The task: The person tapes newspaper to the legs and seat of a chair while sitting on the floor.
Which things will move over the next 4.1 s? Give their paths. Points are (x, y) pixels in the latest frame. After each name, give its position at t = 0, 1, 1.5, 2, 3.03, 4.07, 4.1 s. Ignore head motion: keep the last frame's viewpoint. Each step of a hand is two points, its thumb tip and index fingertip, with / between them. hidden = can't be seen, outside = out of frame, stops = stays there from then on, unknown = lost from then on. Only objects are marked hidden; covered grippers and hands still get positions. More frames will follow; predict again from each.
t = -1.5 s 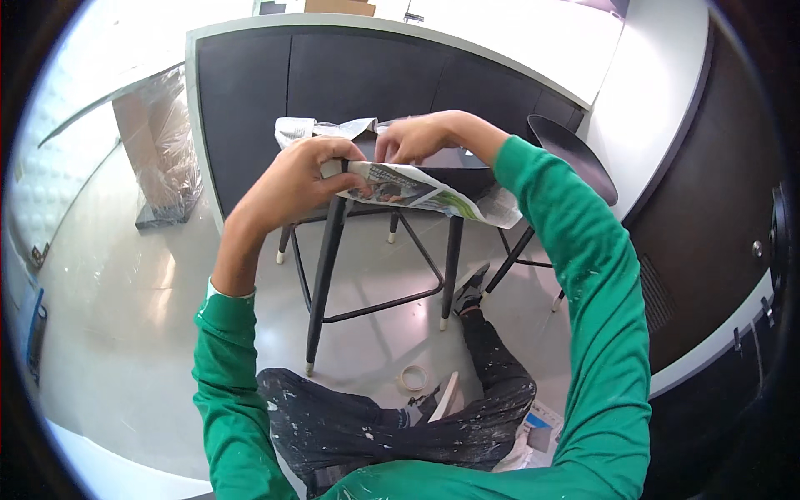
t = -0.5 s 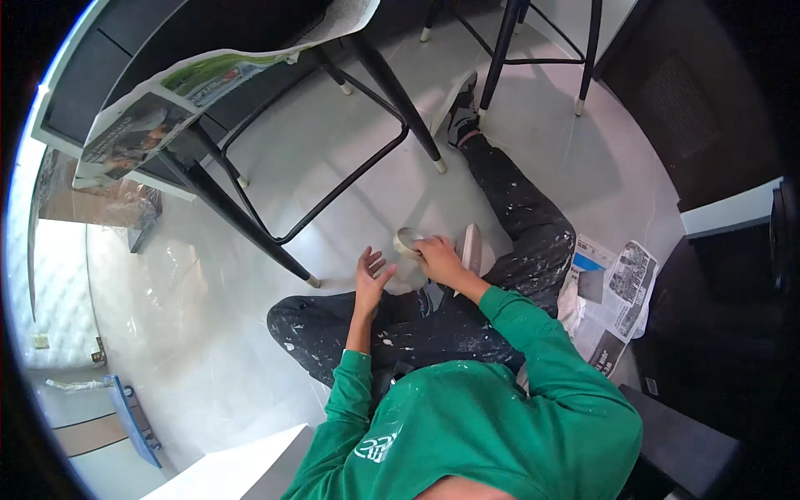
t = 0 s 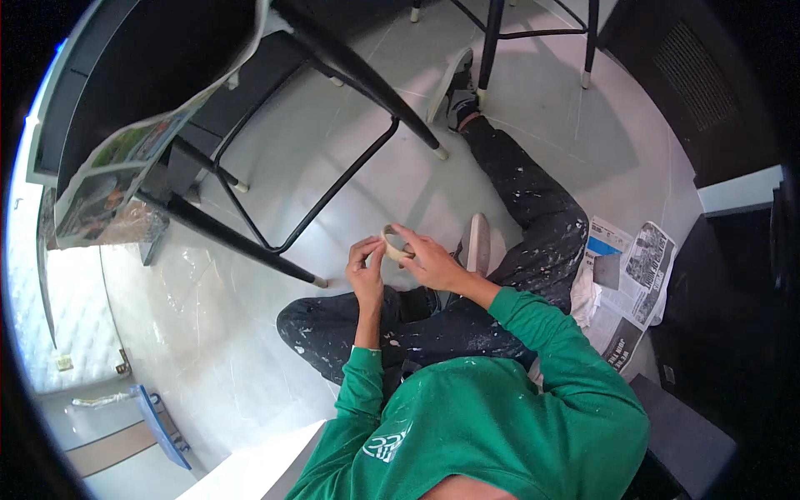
roll of masking tape: (398, 244) hidden hidden (435, 246) stops
newspaper sheet with green photos: (125, 156) (125, 156) (125, 156) (125, 156) (242, 3) (186, 53) (188, 55)
small piece of masking tape: hidden (381, 250) (400, 222) (466, 148) outside outside outside
left hand: (385, 247)/(382, 242) (370, 245)/(369, 244) (395, 223)/(393, 219) (400, 185)/(397, 154) outside outside outside
right hand: (404, 257)/(399, 241) (407, 247)/(412, 228) (407, 221)/(404, 215) (475, 140)/(481, 134) outside outside outside

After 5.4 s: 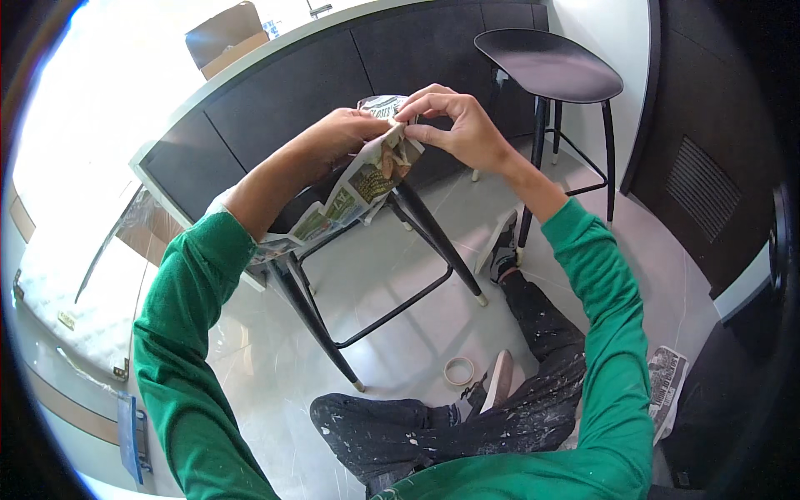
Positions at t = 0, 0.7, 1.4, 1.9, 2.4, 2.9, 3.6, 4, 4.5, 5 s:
black bar stool with newspaper-wrapped seat: (350, 237) (350, 237) (350, 237) (350, 237) (357, 226) (251, 240) (316, 297) (352, 296) (361, 296) (363, 296)
newspaper sheet with green photos: (348, 197) (347, 194) (340, 201) (336, 208) (349, 205) (142, 287) (248, 368) (295, 357) (309, 352) (315, 346)
left hand: (395, 129)/(392, 141) (403, 124)/(398, 106) (428, 107)/(395, 144) (150, 134)/(164, 99) (320, 279)/(319, 287) (273, 304)/(284, 315) (376, 336)/(379, 349) (414, 321)/(416, 332) (414, 310)/(414, 317) (411, 310)/(411, 311)
right hand: (406, 135)/(399, 120) (421, 127)/(425, 99) (473, 224)/(472, 215) (470, 329)/(476, 311) (448, 257)/(457, 250) (445, 139)/(458, 122) (264, 195)/(253, 159) (290, 208)/(277, 187) (293, 221)/(279, 207) (284, 244)/(269, 237)

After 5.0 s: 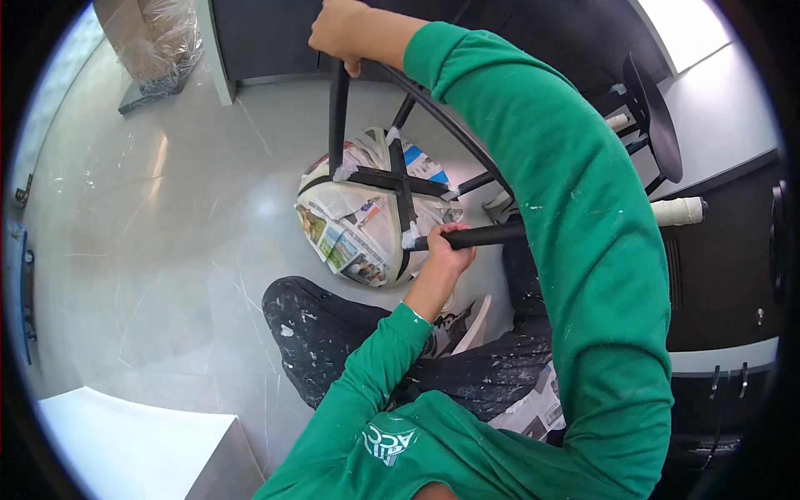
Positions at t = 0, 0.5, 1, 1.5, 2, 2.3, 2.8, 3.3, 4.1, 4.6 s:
black bar stool with newspaper-wrapped seat: (402, 184) (391, 198) (423, 181) stops
roll of masking tape: (443, 301) (443, 301) (429, 289) (416, 298) (413, 307) (422, 314) (418, 313) (401, 313) stops
newspaper sheet with green photos: (344, 235) (360, 243) (392, 243) stops
left hand: (444, 224)/(445, 226) (451, 214)/(465, 228) (436, 213)/(450, 222) (402, 255)/(408, 268) (408, 287)/(406, 285) (400, 260)/(396, 260) (423, 264)/(420, 262) (405, 258)/(384, 221) (408, 257)/(389, 224) (412, 253)/(386, 222)
right hand: (360, 69)/(338, 47) (260, 139)/(264, 109) (444, 308)/(447, 297) (436, 319)/(438, 310) (431, 331)/(438, 319) (430, 315)/(435, 307) (427, 304)/(430, 302) (406, 290)/(408, 300) (408, 279)/(406, 283) (411, 268)/(410, 272)

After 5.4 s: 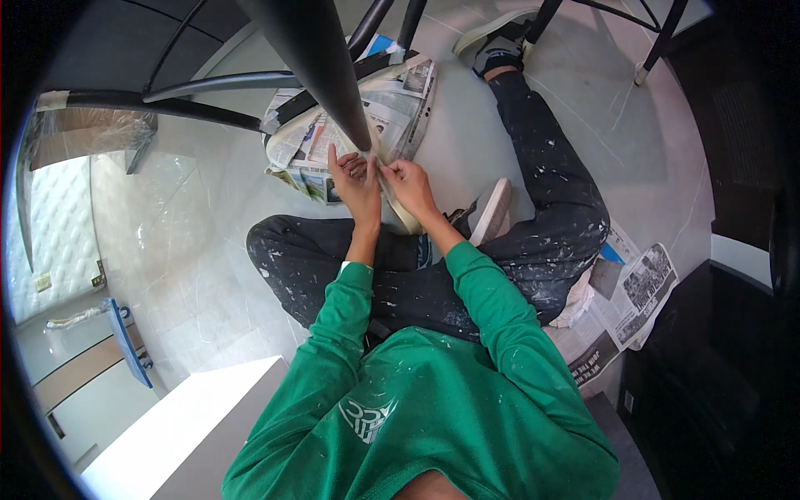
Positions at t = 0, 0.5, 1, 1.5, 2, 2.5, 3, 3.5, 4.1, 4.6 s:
left hand: (374, 158)/(333, 143) (369, 166)/(351, 156) (370, 158)/(364, 160) (370, 154)/(364, 160) (370, 153)/(365, 158) (369, 154)/(363, 157) (370, 153)/(354, 153) (370, 168)/(368, 149) (352, 185)/(374, 146) (356, 180)/(375, 143)
right hand: (383, 168)/(388, 172) (386, 171)/(392, 173) (385, 171)/(390, 174) (383, 169)/(387, 172) (382, 167)/(387, 170) (382, 161)/(392, 172) (381, 164)/(392, 174) (382, 164)/(392, 174) (387, 189)/(394, 189) (393, 190)/(400, 195)

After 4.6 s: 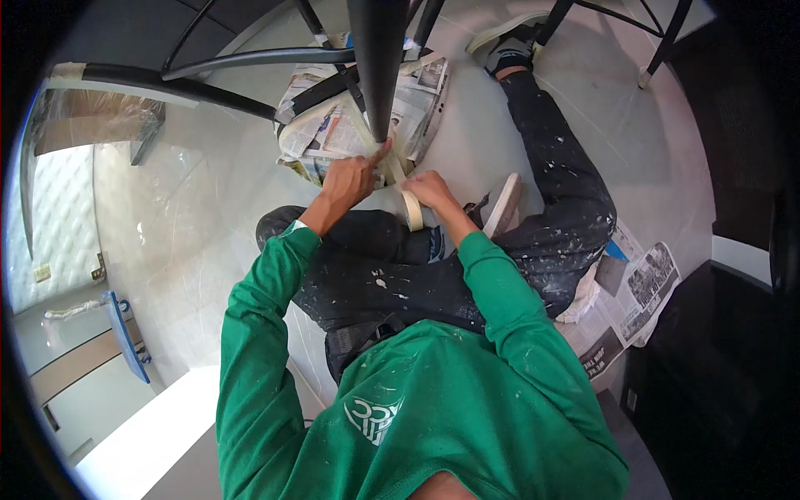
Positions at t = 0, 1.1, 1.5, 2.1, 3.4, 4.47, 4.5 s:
black bar stool with newspaper-wrapped seat: (344, 81) (344, 81) (348, 77) (364, 75) (338, 86) (263, 172) (267, 164)
roll of masking tape: (411, 210) (395, 203) (392, 204) (394, 207) (409, 199) (371, 204) (372, 205)
newspaper sheet with green photos: (318, 156) (318, 156) (329, 156) (343, 164) (323, 213) (326, 225) (330, 222)
left hand: (367, 174)/(388, 137) (374, 180)/(368, 152) (395, 112)/(390, 127) (417, 103)/(405, 122) (312, 46)/(263, 17) (197, 183)/(176, 216) (195, 185)/(174, 219)
right hand: (402, 184)/(409, 190) (396, 180)/(407, 183) (396, 180)/(406, 182) (403, 182)/(404, 190) (417, 175)/(419, 184) (361, 188)/(368, 192) (359, 188)/(366, 192)

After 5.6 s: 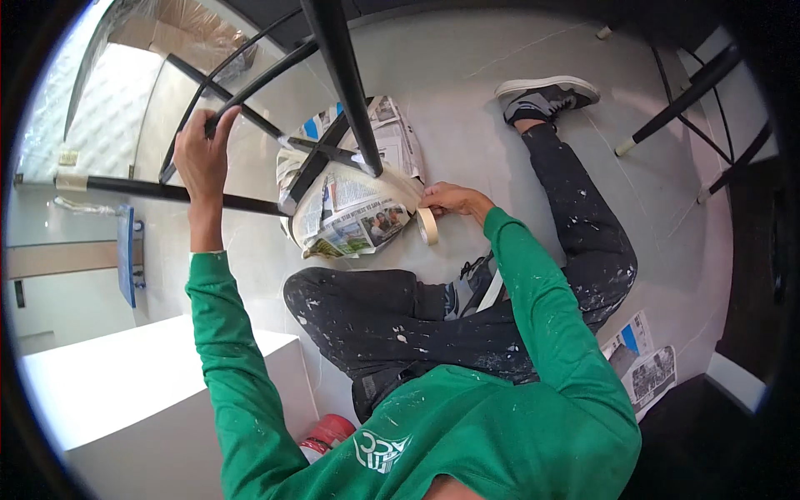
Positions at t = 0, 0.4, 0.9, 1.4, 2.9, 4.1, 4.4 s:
roll of masking tape: (428, 226) (429, 235) (426, 230) (427, 233) (437, 228) (442, 200) (442, 184)
newspaper sheet with green photos: (356, 225) (350, 232) (355, 230) (337, 224) stops
left hand: (237, 109)/(215, 123) (226, 92)/(210, 106) (231, 100)/(216, 98) (399, 240)/(422, 205) (401, 238)/(424, 199) (412, 225)/(405, 183) (423, 173)/(416, 174)
right hand: (417, 207)/(422, 210) (418, 216)/(419, 220) (414, 214)/(417, 219) (413, 213)/(408, 216) (434, 224)/(436, 213) (445, 217)/(448, 206) (446, 196)/(444, 186)

